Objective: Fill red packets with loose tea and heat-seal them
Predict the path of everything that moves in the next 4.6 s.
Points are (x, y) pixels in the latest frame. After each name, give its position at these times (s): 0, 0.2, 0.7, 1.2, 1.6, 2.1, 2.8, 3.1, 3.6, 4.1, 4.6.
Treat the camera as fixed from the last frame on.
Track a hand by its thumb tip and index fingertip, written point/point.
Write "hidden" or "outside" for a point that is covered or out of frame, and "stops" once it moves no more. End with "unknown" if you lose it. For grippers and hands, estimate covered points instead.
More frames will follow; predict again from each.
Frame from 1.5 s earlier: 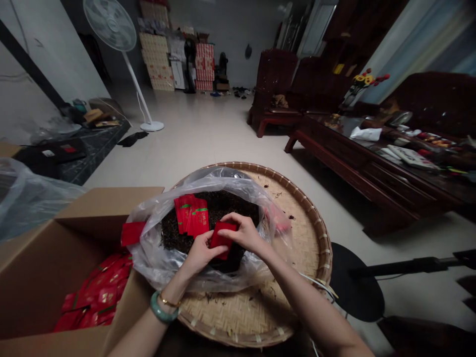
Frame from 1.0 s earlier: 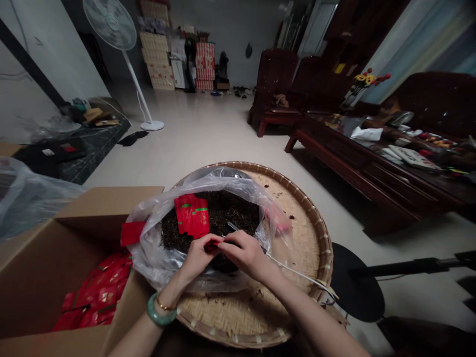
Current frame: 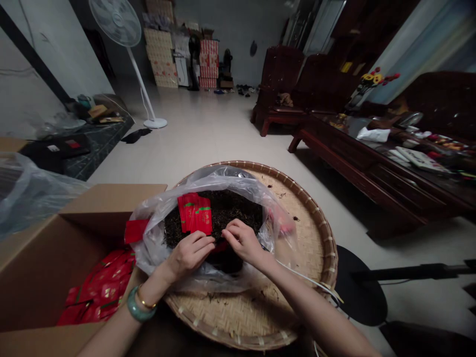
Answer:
red foil tea packet: (219, 247) (219, 248) (220, 249) (224, 248) (224, 248) (219, 257) (220, 247) (225, 251) (224, 251) (216, 242) (209, 239)
black handheld heat sealer: (263, 247) (263, 247) (263, 247) (263, 247) (263, 247) (263, 247) hidden hidden hidden (241, 235) (244, 240)
left hand: (211, 249)/(217, 248) (210, 251)/(220, 250) (212, 253)/(220, 252) (217, 252)/(221, 254) (214, 252)/(220, 253) (210, 263)/(219, 261) (225, 258)/(225, 247) (229, 265)/(230, 253) (236, 257)/(230, 251) (229, 247)/(223, 243) (216, 242)/(212, 232)
right hand: (225, 231)/(223, 238) (221, 228)/(218, 224) (228, 220)/(227, 218) (225, 241)/(223, 239) (226, 234)/(224, 229) (234, 227)/(230, 220) (224, 237)/(223, 236) (219, 242)/(227, 245) (218, 239)/(228, 244) (237, 229)/(236, 226) (230, 219)/(227, 215)

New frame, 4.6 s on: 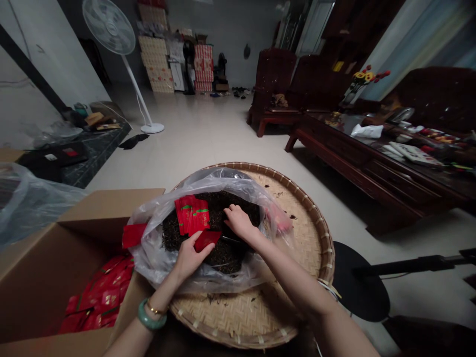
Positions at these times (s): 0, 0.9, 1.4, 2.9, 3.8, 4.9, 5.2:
red foil tea packet: (207, 240) (209, 244) (205, 246) (208, 249) (222, 243) (221, 249) (223, 248)
left hand: (213, 243)/(210, 234) (204, 240)/(211, 235) (199, 241)/(210, 236) (207, 242)/(210, 232) (233, 254)/(229, 243) (233, 259)/(230, 247) (233, 259)/(230, 248)
right hand: (228, 220)/(225, 216) (230, 223)/(231, 222) (221, 229)/(221, 228) (213, 243)/(213, 243) (236, 218)/(233, 223) (239, 239)/(234, 233) (240, 237)/(235, 232)

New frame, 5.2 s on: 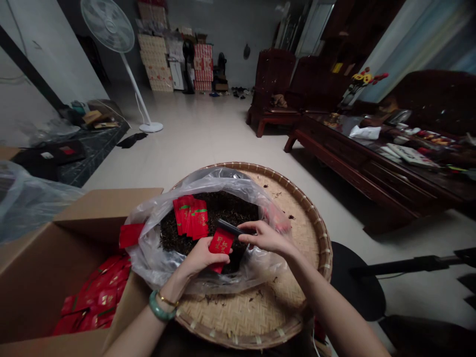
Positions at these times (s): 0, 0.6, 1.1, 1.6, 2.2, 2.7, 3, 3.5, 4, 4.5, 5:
red foil tea packet: (221, 248) (219, 250) (219, 253) (218, 260) (216, 247) (220, 256) (195, 249) outside hidden hidden hidden
black handheld heat sealer: (234, 231) (234, 235) (233, 247) (235, 280) (238, 227) (212, 243) (229, 251) (229, 237) (224, 228) (238, 220) (239, 220)
red foil tea packet: (130, 235) (130, 235) (130, 235) (130, 235) (130, 235) (130, 235) (130, 235) (121, 231) (66, 268) hidden hidden
left hand: (231, 259)/(228, 248) (231, 258)/(228, 249) (230, 263)/(228, 253) (231, 273)/(228, 262) (227, 260)/(224, 252) (228, 268)/(224, 260) (202, 255)/(199, 244) (111, 232)/(108, 228) (164, 223)/(164, 217) (194, 214)/(195, 203) (200, 214)/(200, 202)
right hand: (238, 238)/(234, 232) (239, 241)/(234, 233) (238, 245)/(233, 237) (237, 251)/(232, 243) (241, 232)/(241, 222) (213, 229)/(220, 239) (237, 213)/(227, 219) (236, 225)/(230, 232) (232, 233)/(230, 231) (245, 233)/(243, 213) (246, 237)/(242, 223)

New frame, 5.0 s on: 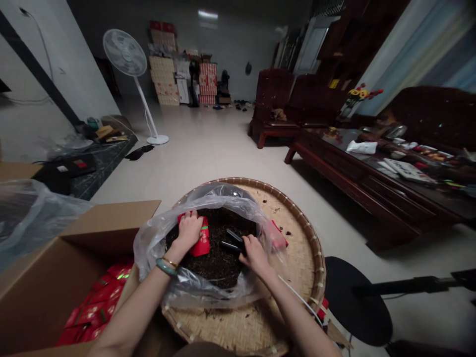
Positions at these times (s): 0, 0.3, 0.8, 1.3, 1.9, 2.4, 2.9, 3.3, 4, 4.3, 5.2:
black handheld heat sealer: (235, 242) (233, 231) (234, 236) stops
red foil tea packet: (202, 240) (197, 242) (196, 248) (213, 254) (217, 257) (221, 255) (215, 257) (219, 261) (217, 262) (211, 259) (214, 271)
left hand: (201, 231)/(202, 219) (192, 232)/(194, 222) (184, 236)/(183, 237) (213, 265)/(213, 260) (222, 262)/(221, 263) (221, 260)/(221, 261) (216, 258)/(218, 260) (221, 266)/(224, 264) (218, 265)/(219, 257) (205, 256)/(210, 250) (200, 255)/(212, 258)
right hand: (244, 253)/(241, 239) (239, 243)/(237, 228) (215, 252)/(215, 239) (224, 246)/(221, 237) (231, 249)/(227, 236) (232, 248)/(230, 237) (231, 253)/(228, 240) (233, 251)/(229, 238) (231, 250)/(228, 250) (225, 258)/(219, 259) (223, 261)/(212, 270)

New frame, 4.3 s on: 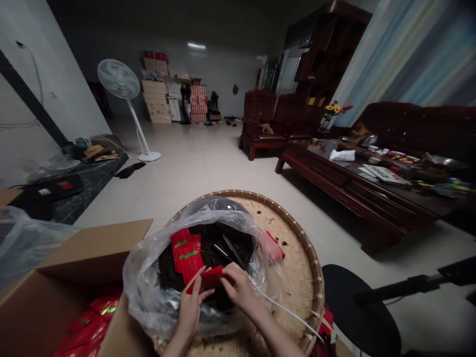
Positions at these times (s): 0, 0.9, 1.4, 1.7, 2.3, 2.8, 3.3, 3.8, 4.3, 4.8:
red foil tea packet: (207, 279) (211, 292) (212, 289) (206, 285) (202, 283) stops
left hand: (201, 276)/(206, 269) (196, 276)/(209, 278) (212, 296)/(218, 276) (206, 287)/(206, 272) (204, 286)/(201, 272) stops
right hand: (222, 276)/(216, 277) (220, 279)/(209, 292) unknown

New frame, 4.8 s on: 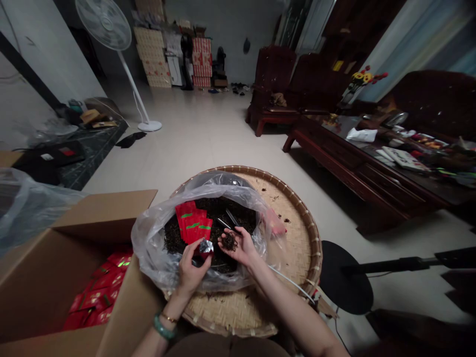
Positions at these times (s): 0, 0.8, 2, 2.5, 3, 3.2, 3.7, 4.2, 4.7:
red foil tea packet: (205, 249) (212, 259) (220, 246) (220, 246) (221, 251) (221, 251) (223, 252) (223, 253) (219, 248)
left hand: (207, 253)/(203, 241) (217, 260)/(217, 242) (215, 243)/(221, 242) (214, 245)/(221, 236) (214, 245)/(220, 236) (214, 245)/(219, 236) (215, 245)/(222, 241) (215, 245)/(221, 243) (213, 245)/(211, 230)
right hand: (233, 230)/(227, 230) (233, 234)/(230, 233) (236, 223)/(230, 224) (233, 225)/(225, 225) (232, 227)/(222, 228) (233, 228)/(221, 229) (232, 227)/(220, 229) (232, 226)/(221, 228) (224, 238)/(214, 237)

